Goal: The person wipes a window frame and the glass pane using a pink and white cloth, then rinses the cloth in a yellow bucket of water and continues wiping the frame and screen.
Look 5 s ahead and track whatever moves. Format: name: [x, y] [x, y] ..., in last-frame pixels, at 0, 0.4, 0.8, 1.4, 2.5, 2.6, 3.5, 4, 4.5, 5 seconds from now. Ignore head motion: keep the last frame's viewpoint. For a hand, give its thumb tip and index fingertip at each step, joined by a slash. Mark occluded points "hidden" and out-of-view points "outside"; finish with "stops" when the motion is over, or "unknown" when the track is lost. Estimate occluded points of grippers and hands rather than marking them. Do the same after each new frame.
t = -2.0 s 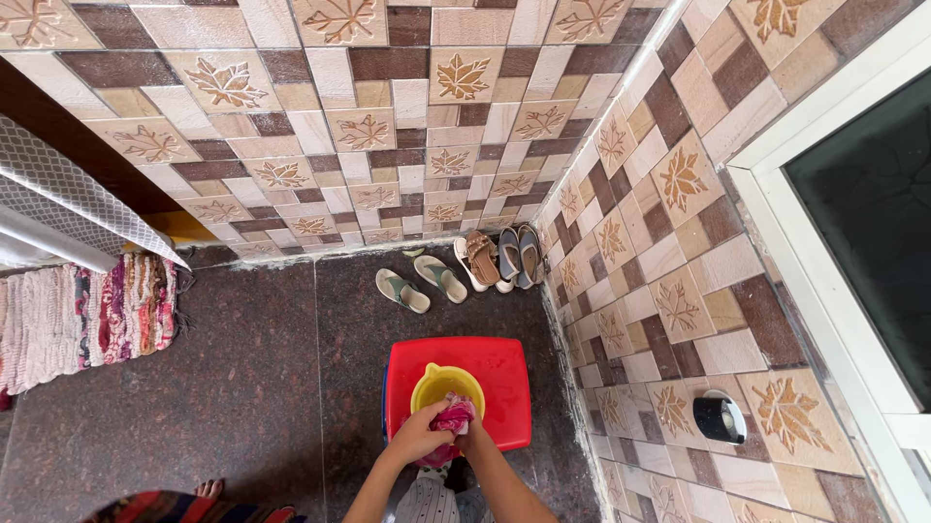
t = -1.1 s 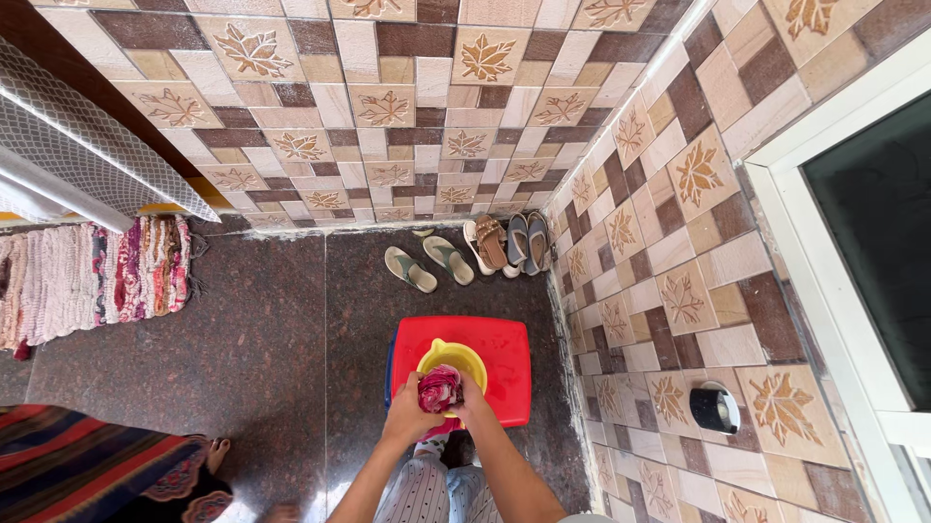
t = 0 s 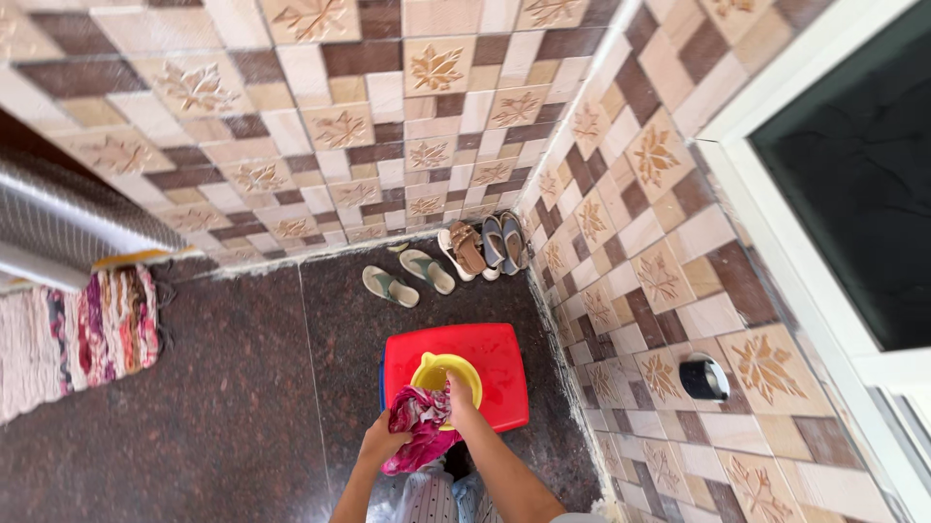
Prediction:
pink and white cloth: [419, 423] [418, 414] [434, 426] [456, 434] [475, 419] [479, 412] [463, 437] [552, 443] outside outside
small yellow bucket with spout and handle: [445, 385] [445, 385] [445, 385] [445, 385] [463, 365] [473, 357] [500, 344] [497, 370] stops
left hand: [416, 433]/[396, 406] [389, 430]/[385, 421] [433, 444]/[433, 418] [463, 426]/[452, 402] [481, 418]/[472, 403] [483, 414]/[479, 399] [478, 447]/[469, 445] [570, 424]/[570, 419] outside outside
right hand: [446, 356]/[439, 364] [431, 398]/[450, 382] [445, 406]/[460, 377] [472, 437]/[473, 413] [481, 380]/[470, 356] [491, 373]/[486, 351] [499, 390]/[505, 370] [616, 465]/[627, 451] outside outside

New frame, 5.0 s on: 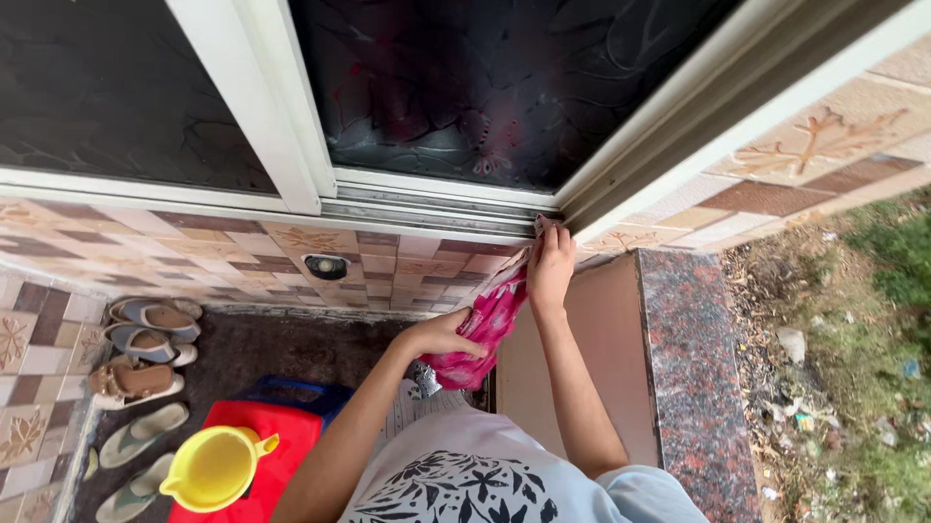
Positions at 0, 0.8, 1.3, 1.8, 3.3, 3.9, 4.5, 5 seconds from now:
pink and white cloth: [483, 323] [379, 328] [330, 312] [225, 291] [35, 256] outside outside outside
left hand: [485, 354]/[481, 319] [398, 358]/[381, 328] [353, 341]/[346, 307] [248, 322]/[261, 300] [95, 315]/[104, 290] [67, 298]/[60, 276] [68, 258]/[57, 266] [89, 294]/[94, 292]
right hand: [540, 239]/[541, 217] [357, 249]/[337, 230] [304, 240]/[278, 229] [197, 220]/[164, 210] outside outside outside outside

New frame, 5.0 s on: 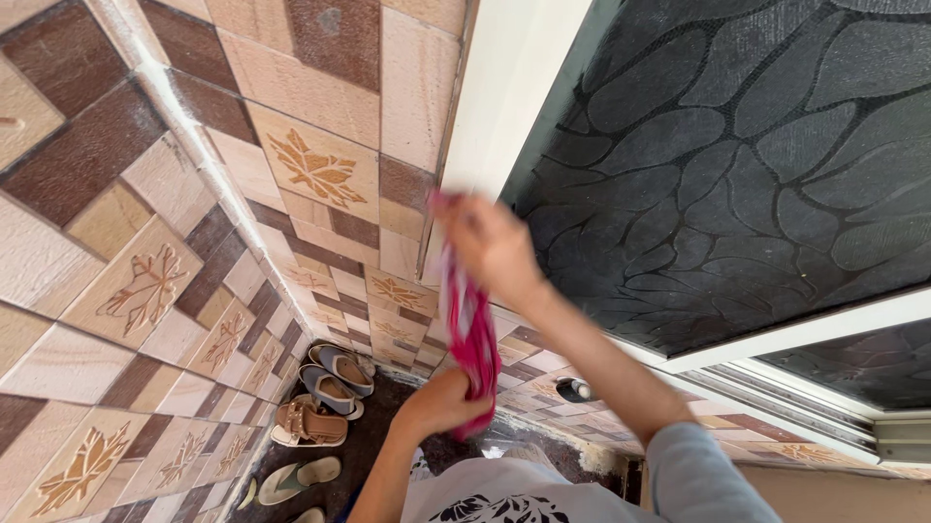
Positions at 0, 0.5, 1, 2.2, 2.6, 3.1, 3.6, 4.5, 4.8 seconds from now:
pink and white cloth: [468, 323] [463, 292] [471, 225] [459, 323] [433, 282] [443, 355] [478, 306] [552, 338] [526, 336]
left hand: [488, 404]/[475, 396] [484, 373]/[471, 363] [461, 340]/[462, 310] [465, 378]/[464, 363] [441, 347]/[440, 326] [458, 387]/[446, 381] [470, 374]/[455, 357] [549, 316]/[556, 305] [539, 335]/[530, 330]
right hand: [445, 226]/[442, 214] [460, 178]/[452, 163] [521, 99]/[507, 39] [450, 210]/[431, 185] [416, 158]/[398, 120] [443, 274]/[427, 266] [558, 265]/[551, 244] [597, 331]/[600, 290] [552, 348]/[539, 340]

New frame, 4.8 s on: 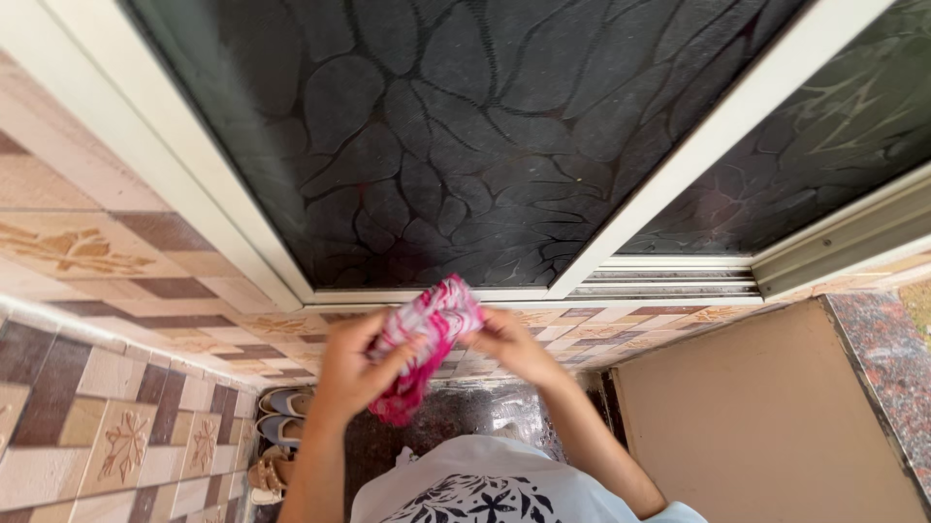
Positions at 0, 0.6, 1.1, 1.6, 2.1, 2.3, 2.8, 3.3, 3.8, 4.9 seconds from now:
pink and white cloth: [423, 337] [405, 349] [411, 346] [430, 367] [456, 394] [460, 392] [471, 363] [435, 391] [429, 395] [550, 373]
left hand: [425, 336]/[420, 332] [435, 369]/[388, 339] [439, 339]/[441, 324] [443, 354]/[450, 345] [451, 358]/[460, 350] [461, 360]/[465, 353] [484, 375]/[492, 369] [450, 373]/[453, 367] [445, 370]/[452, 368] [559, 384]/[556, 381]
right hand: [457, 334]/[445, 331] [374, 309]/[373, 288] [293, 298]/[262, 294] [310, 297]/[289, 292] [329, 330]/[319, 328] [350, 332]/[339, 328] [473, 311]/[459, 297] [350, 319]/[326, 306] [376, 315]/[362, 302] [581, 311]/[583, 295]

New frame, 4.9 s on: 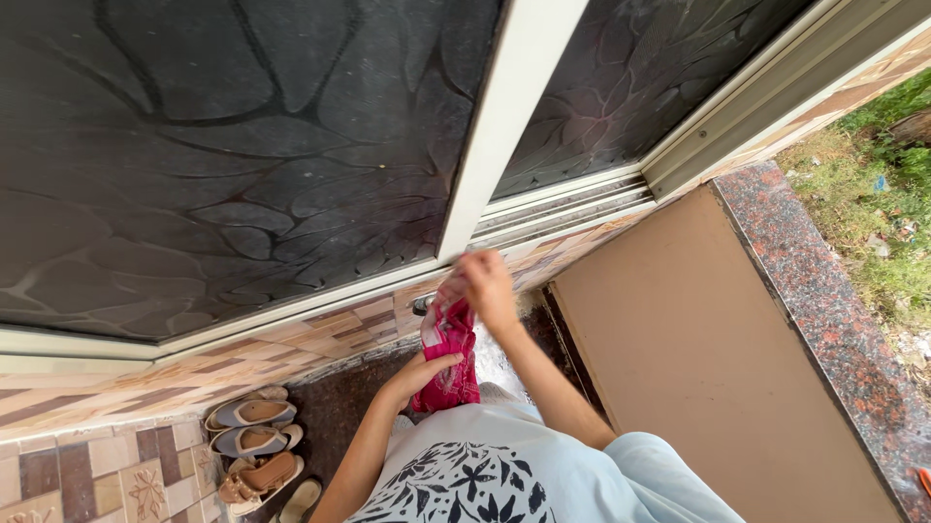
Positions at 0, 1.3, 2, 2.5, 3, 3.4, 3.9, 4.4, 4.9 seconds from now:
pink and white cloth: [448, 349] [327, 420] [154, 353] outside [189, 280] [309, 359] [283, 373] [265, 356] [323, 370]
left hand: [459, 356]/[460, 350] [357, 422]/[362, 413] [237, 358]/[243, 343] outside [239, 309]/[211, 280] [325, 342]/[319, 330] [331, 374]/[324, 355] [323, 370]/[312, 351] [363, 374]/[355, 356]
right hand: [463, 279]/[460, 264] [257, 365]/[239, 360] outside unknown

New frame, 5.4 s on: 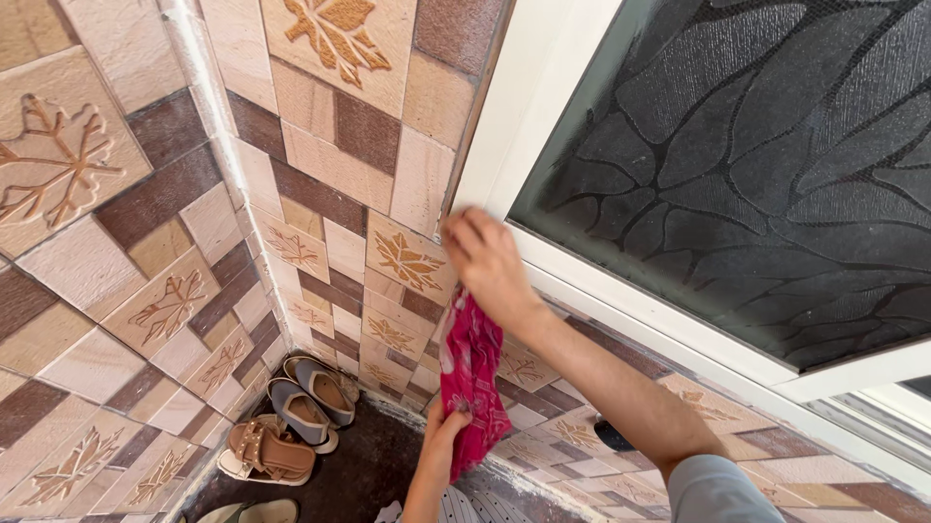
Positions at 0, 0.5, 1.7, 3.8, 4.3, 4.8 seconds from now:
pink and white cloth: [471, 370] [504, 410] [520, 370] [604, 152] [577, 235] [589, 203]
left hand: [466, 414]/[466, 392] [480, 443]/[485, 421] [512, 420]/[511, 396] [480, 205]/[478, 163] [469, 199]/[472, 174] [472, 211]/[462, 177]
right hand: [457, 252]/[447, 230] [531, 322]/[516, 293] [529, 274]/[506, 243] outside outside outside

